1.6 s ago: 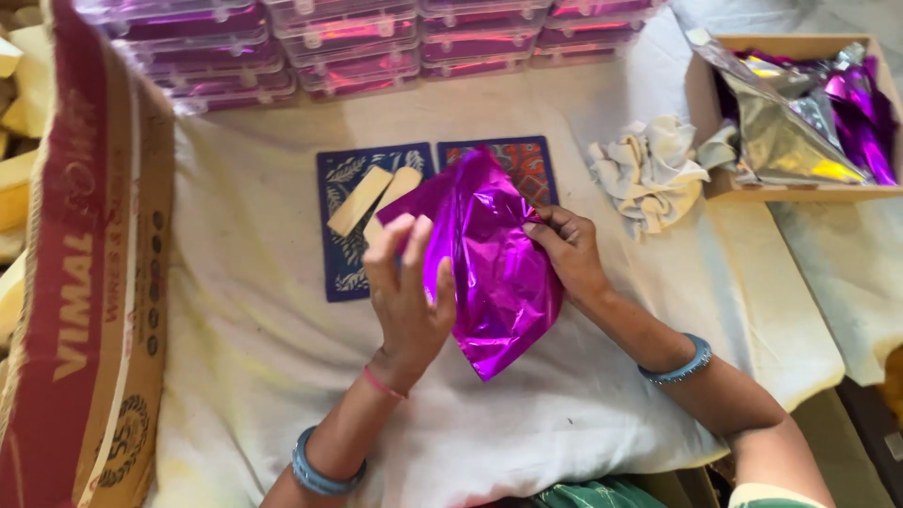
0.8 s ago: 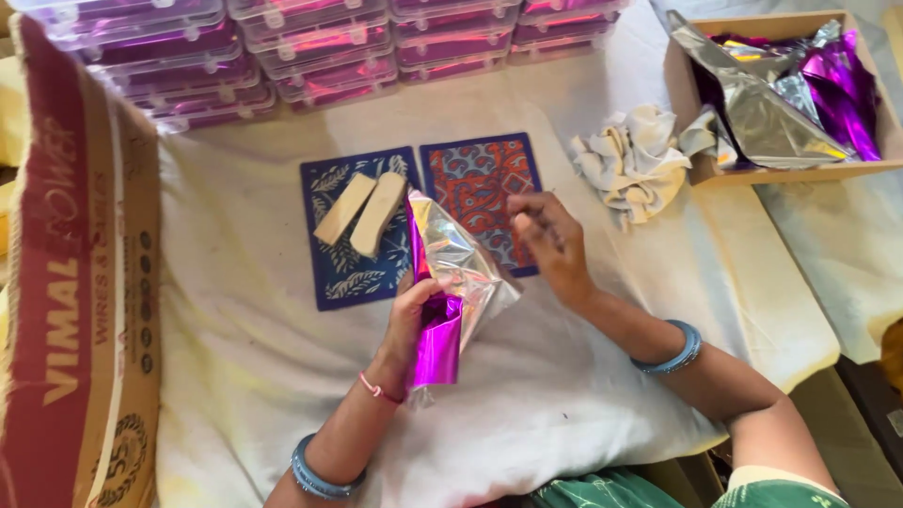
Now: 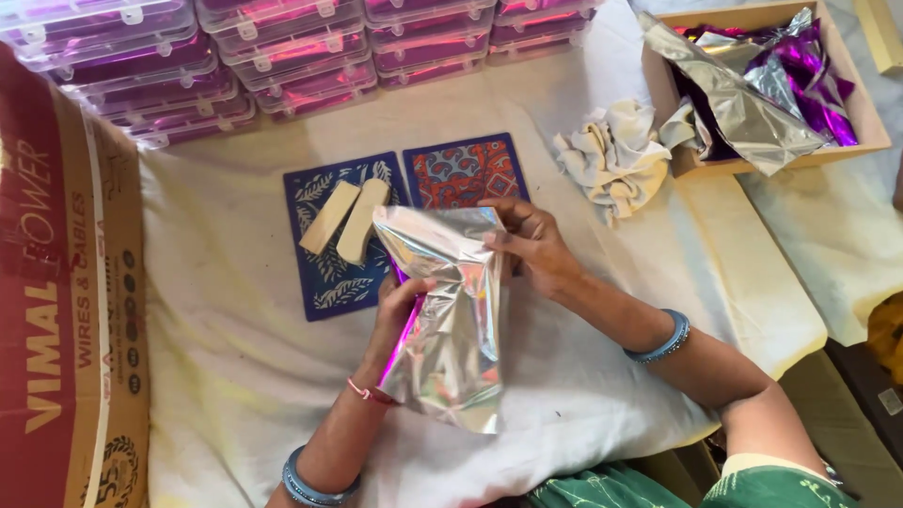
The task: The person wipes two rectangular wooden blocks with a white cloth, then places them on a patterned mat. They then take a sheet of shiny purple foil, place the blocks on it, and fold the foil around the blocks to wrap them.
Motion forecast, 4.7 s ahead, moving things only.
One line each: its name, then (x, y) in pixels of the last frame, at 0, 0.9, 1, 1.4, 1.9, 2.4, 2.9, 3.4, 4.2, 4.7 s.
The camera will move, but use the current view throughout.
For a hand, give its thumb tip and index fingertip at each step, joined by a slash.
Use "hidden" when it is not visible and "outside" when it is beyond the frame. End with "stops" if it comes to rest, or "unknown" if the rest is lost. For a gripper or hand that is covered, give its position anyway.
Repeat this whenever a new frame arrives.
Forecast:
purple and silver foil sheet: (449, 310) (453, 286) stops
crumpled purple and silver foil sheet: (734, 102) (734, 102) (734, 102) (712, 83) (741, 103) (704, 54) stops
smooth white stone: hidden hidden hidden hidden hidden hidden hidden (716, 108) (733, 67) (733, 67)
left hand: (424, 280)/(440, 259) (505, 266)/(494, 222) (505, 269)/(496, 227) (505, 271)/(496, 228) (505, 272)/(495, 231) (505, 273)/(496, 231) (504, 274)/(494, 231) (502, 274)/(493, 231) (504, 272)/(494, 229) (494, 272)/(452, 222)
right hand: (489, 238)/(482, 207) (568, 173)/(566, 164) (612, 153)/(614, 149) (727, 114)/(713, 109) (679, 104)/(668, 95) (726, 95)/(720, 82) (716, 124)/(704, 107) (717, 137)/(719, 83) (575, 175)/(573, 165) (488, 235)/(494, 191)

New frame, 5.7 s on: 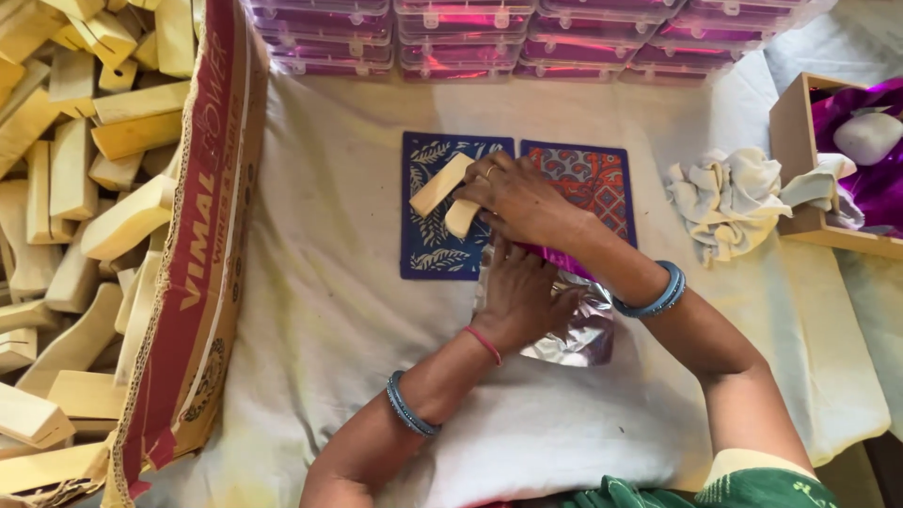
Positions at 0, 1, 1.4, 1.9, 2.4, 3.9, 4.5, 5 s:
purple and silver foil sheet: (553, 299) (532, 262) (547, 264) (541, 262) stops
wider wooden block: (466, 209) (560, 229) (576, 211) (547, 208) (553, 201) (548, 198) (559, 203) (560, 203)
narrower wooden block: (440, 185) (440, 185) (440, 185) (440, 185) (440, 185) (438, 170) (402, 182) (402, 182)
left hand: (583, 296)/(561, 250) (550, 285)/(565, 234) (582, 291)/(568, 232) (558, 276)/(560, 240) (591, 295)/(566, 235) (430, 186)/(421, 176) (530, 230)/(529, 181) (530, 219)/(533, 177)
right hand: (489, 221)/(461, 198) (563, 255)/(563, 220) (579, 230)/(582, 199) (556, 227)/(547, 195) (556, 217)/(553, 190) (547, 219)/(556, 183) (589, 180)/(595, 161) (588, 176)/(599, 156)

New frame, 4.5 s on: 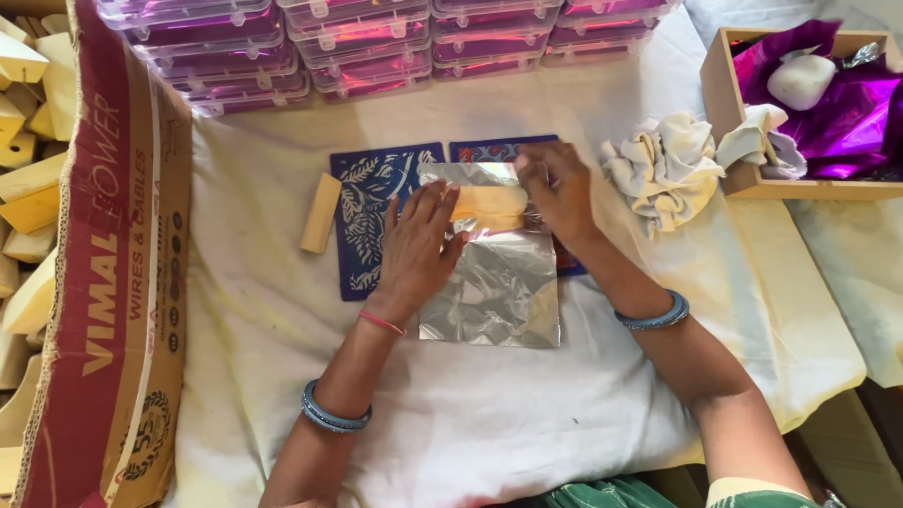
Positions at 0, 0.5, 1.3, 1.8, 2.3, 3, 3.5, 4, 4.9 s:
purple and silver foil sheet: (488, 258) (491, 256) (502, 254) (503, 254) (485, 246) (481, 240) (478, 245) (488, 243) (486, 239)
wider wooden block: (487, 203) (489, 202) (493, 200) (488, 202) (477, 198) (464, 211) (463, 215) (473, 212) hidden
left hand: (463, 234)/(452, 187) (462, 224)/(456, 182) (465, 215)/(464, 176) (437, 191)/(438, 143) (426, 179)/(429, 172) (420, 201)/(423, 195) (419, 209)/(421, 204) (452, 219)/(461, 196) (451, 218)/(457, 203)
right hand: (516, 174)/(519, 154) (515, 170)/(525, 148) (526, 167)/(523, 157) (524, 167)/(525, 158) (512, 176)/(516, 153) (497, 207)/(496, 189) (497, 214)/(498, 195) (495, 211)/(499, 194) (508, 198)/(507, 175)

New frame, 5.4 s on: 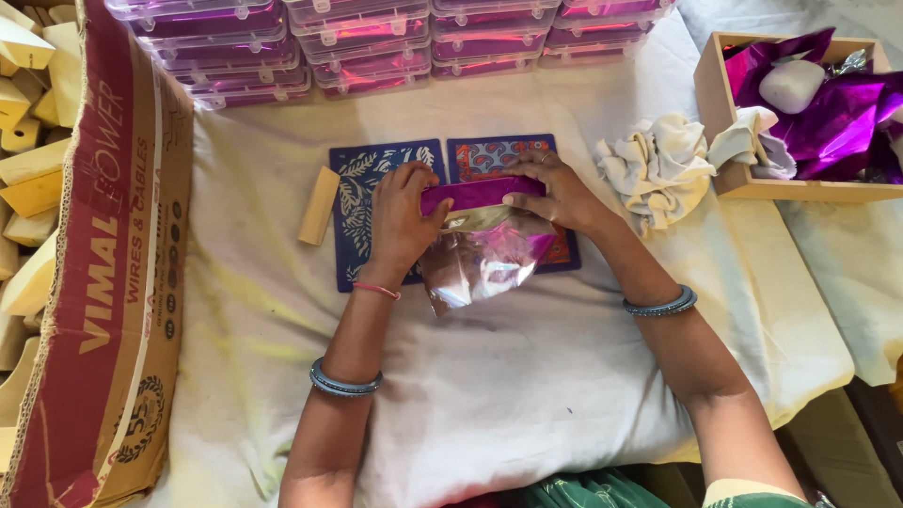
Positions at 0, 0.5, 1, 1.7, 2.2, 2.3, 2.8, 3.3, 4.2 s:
left hand: (449, 203)/(433, 184) (449, 208)/(435, 168) (444, 209)/(441, 164) (441, 210)/(441, 186) (437, 214)/(436, 189) (432, 216)/(432, 187) (414, 207)/(418, 176) (447, 225)/(439, 195) (448, 221)/(440, 182)
right hand: (509, 205)/(506, 174) (509, 207)/(503, 176) (504, 204)/(506, 172) (499, 209)/(501, 172) (498, 205)/(497, 184) (499, 206)/(496, 185) (502, 223)/(500, 203) (502, 209)/(499, 183) (507, 205)/(508, 179)

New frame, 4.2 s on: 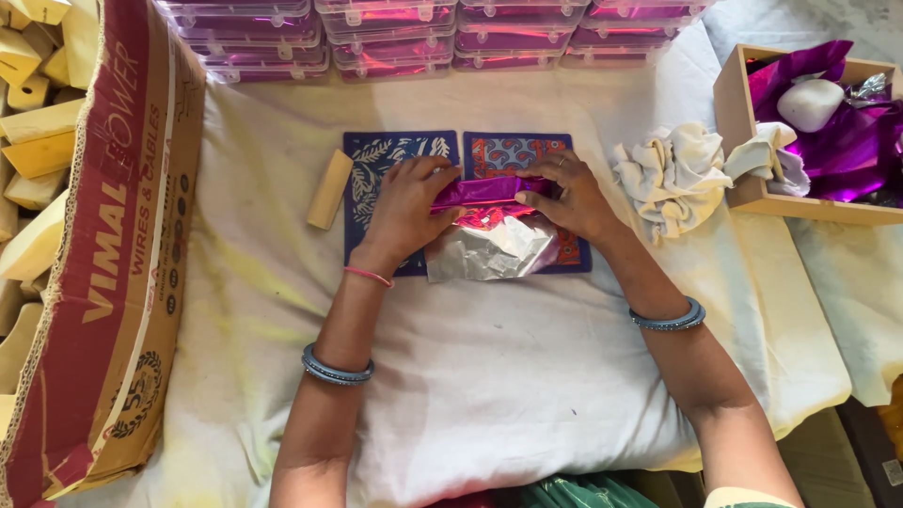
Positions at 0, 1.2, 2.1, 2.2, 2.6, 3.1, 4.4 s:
purple and silver foil sheet: (491, 219) (487, 206) (486, 203) (487, 203) (485, 201) (489, 206) (474, 205)
left hand: (460, 213)/(455, 174) (454, 208)/(452, 183) (452, 218)/(450, 185) (455, 216)/(451, 182) (453, 210)/(453, 179) (448, 210)/(452, 180) (444, 228)/(437, 197)
right hand: (520, 201)/(522, 175) (518, 206)/(516, 175) (513, 216)/(516, 194) (514, 216)/(516, 192) (509, 214)/(510, 180) (515, 198)/(513, 184) (493, 223)/(493, 187)

